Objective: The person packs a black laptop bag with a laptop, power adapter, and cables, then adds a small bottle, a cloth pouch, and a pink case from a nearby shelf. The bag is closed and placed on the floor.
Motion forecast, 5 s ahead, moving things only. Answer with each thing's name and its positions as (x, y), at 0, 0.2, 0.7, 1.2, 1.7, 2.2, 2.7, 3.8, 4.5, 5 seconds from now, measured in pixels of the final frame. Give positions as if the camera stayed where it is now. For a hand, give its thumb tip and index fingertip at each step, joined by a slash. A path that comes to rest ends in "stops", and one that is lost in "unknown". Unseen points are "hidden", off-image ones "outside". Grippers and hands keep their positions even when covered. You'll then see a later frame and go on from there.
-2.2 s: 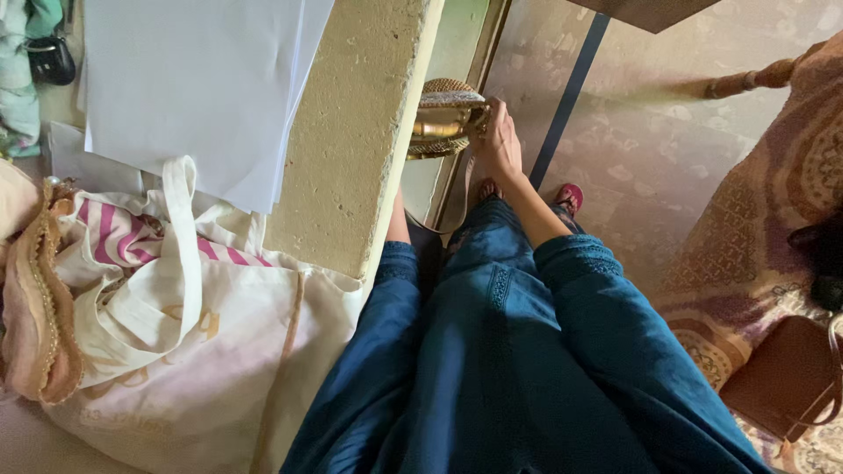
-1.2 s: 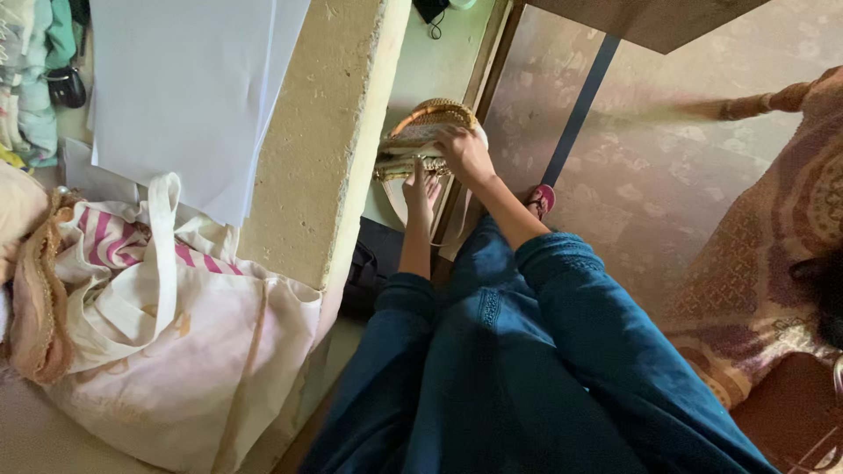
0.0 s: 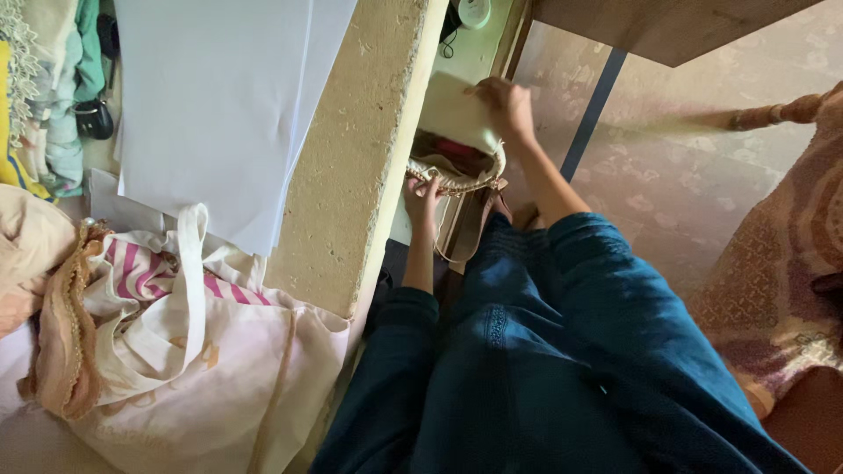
woven cream handbag with bamboo handle: (456, 151) (462, 146) (466, 148) (458, 151) (455, 156) (458, 156) (461, 154) (457, 152) (427, 169) (445, 189)
round pink case: (457, 150) (457, 150) (457, 150) (457, 150) (459, 152) (460, 153) (461, 154) (439, 154) (432, 154) (426, 153)
left hand: (435, 178)/(422, 177) (441, 179)/(430, 177) (445, 177)/(433, 171) (434, 183)/(423, 176) (417, 185)/(419, 153) (444, 173)/(448, 156) (447, 171)/(447, 155) (419, 163)/(427, 137) (388, 181)/(375, 176) (414, 164)/(401, 157)
right hand: (482, 87)/(476, 88) (512, 79)/(511, 74) (512, 104)/(515, 98) (488, 163)/(487, 147) (481, 167)/(470, 140) (485, 157)/(471, 133) (484, 149)/(473, 131) (477, 156)/(461, 137) (420, 160)/(404, 154) (438, 186)/(429, 174)

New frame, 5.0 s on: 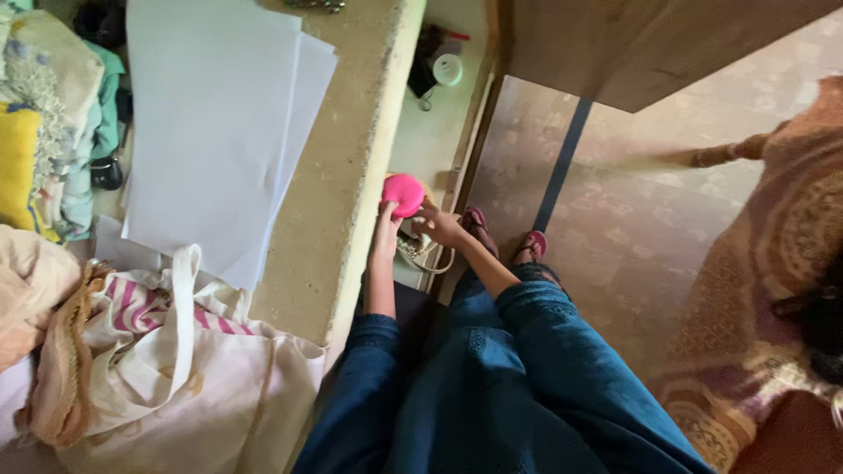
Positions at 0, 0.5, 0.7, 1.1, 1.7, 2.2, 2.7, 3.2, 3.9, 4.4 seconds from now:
woven cream handbag with bamboo handle: (421, 226) (403, 200) (403, 200) (403, 200) (403, 200) (403, 200) (403, 200) hidden hidden hidden
round pink case: (403, 195) (500, 202) (537, 198) (605, 193) (686, 207) (773, 245) outside outside outside outside
black laptop bag: (815, 323) (815, 323) (815, 323) (815, 323) (815, 323) (815, 323) (815, 323) (815, 323) outside outside
left hand: (393, 205)/(381, 198) (485, 203)/(477, 194) (516, 197)/(516, 177) (578, 189)/(579, 170) (663, 212)/(660, 202) (742, 243)/(738, 234) (834, 294)/(825, 278) outside outside outside
right hand: (417, 224)/(409, 213) (523, 194)/(508, 192) (553, 202)/(542, 193) (616, 202)/(616, 191) (687, 224)/(684, 215) (767, 257)/(764, 250) outside outside outside outside

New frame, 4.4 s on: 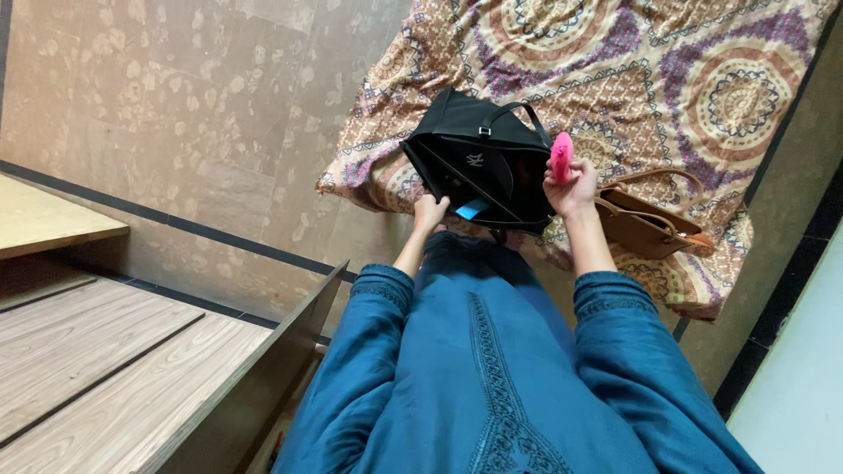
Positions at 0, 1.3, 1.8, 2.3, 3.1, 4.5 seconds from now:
round pink case: (561, 158) (556, 118) (509, 143) (504, 168) (464, 115) (479, 141)
black laptop bag: (479, 163) (496, 152) (499, 150) (501, 150) (498, 157) (496, 161)
small blue bottle: (472, 208) (472, 208) (472, 208) (472, 208) (472, 208) (498, 195)
left hand: (449, 194)/(438, 202) (486, 192)/(477, 199) (485, 196)/(476, 203) (483, 200)/(476, 213) (483, 205)/(478, 218) (481, 202)/(471, 212)
right hand: (572, 161)/(555, 156) (571, 120)/(554, 123) (527, 150)/(522, 125) (520, 169)/(513, 153) (485, 114)/(476, 105) (513, 200)/(506, 191)

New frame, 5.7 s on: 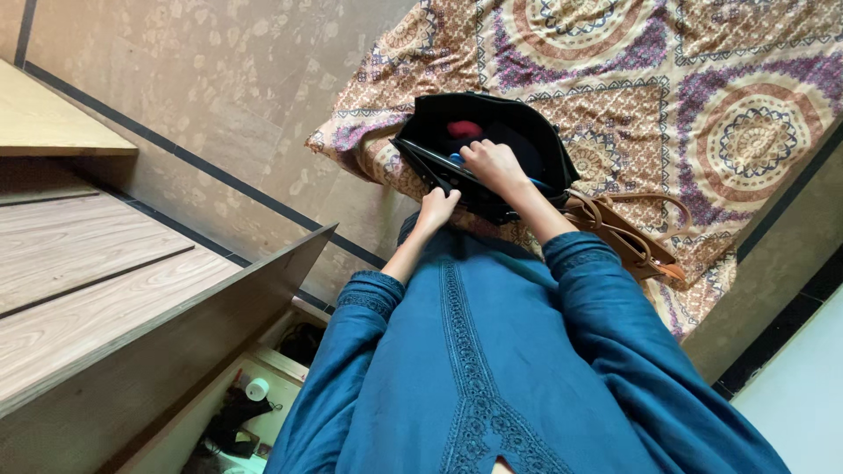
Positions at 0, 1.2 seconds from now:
right hand: (466, 164)/(472, 159) (562, 212)/(566, 194)

